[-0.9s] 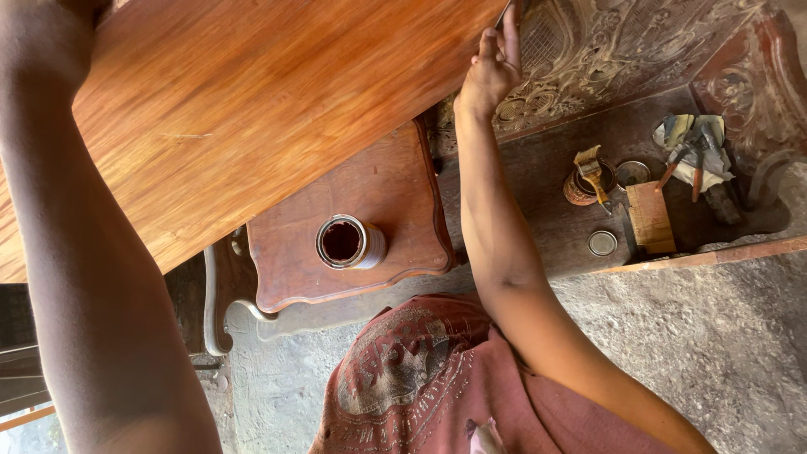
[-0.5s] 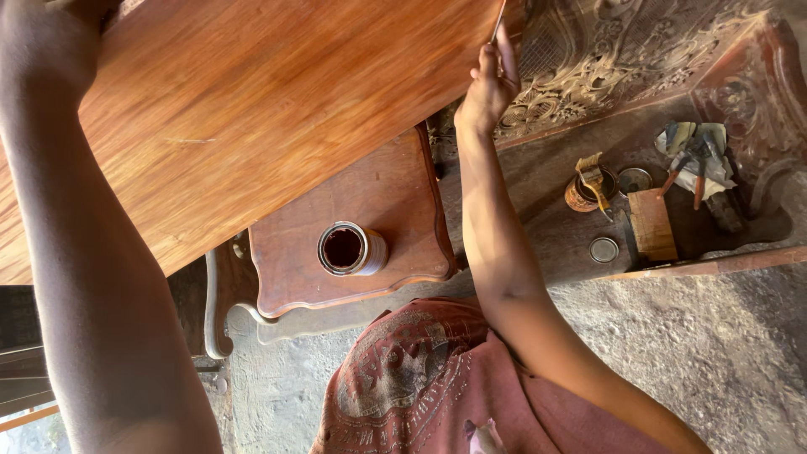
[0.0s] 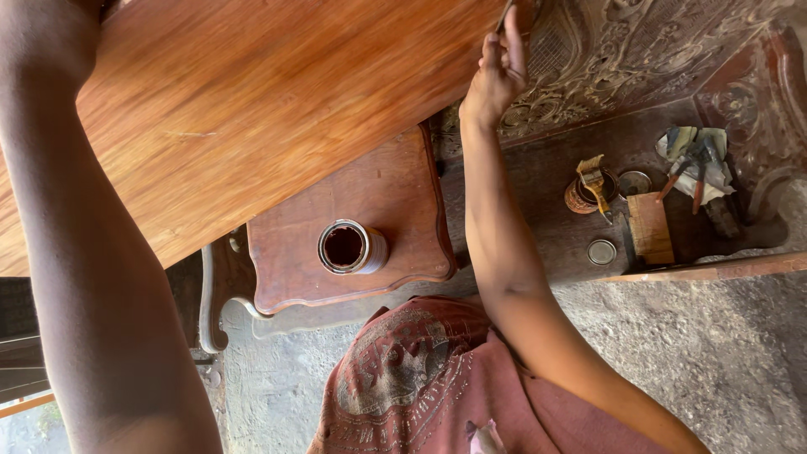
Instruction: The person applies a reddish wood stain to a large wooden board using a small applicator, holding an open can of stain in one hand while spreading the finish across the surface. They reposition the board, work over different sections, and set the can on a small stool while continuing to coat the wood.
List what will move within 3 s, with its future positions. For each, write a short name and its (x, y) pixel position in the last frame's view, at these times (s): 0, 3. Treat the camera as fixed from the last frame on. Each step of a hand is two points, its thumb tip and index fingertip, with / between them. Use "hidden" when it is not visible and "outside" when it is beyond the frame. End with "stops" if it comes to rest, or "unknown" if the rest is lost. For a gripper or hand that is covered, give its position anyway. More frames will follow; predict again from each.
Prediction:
large wooden board: (240, 98) (203, 169)
left hand: outside/(107, 14) (248, 54)/(184, 41)

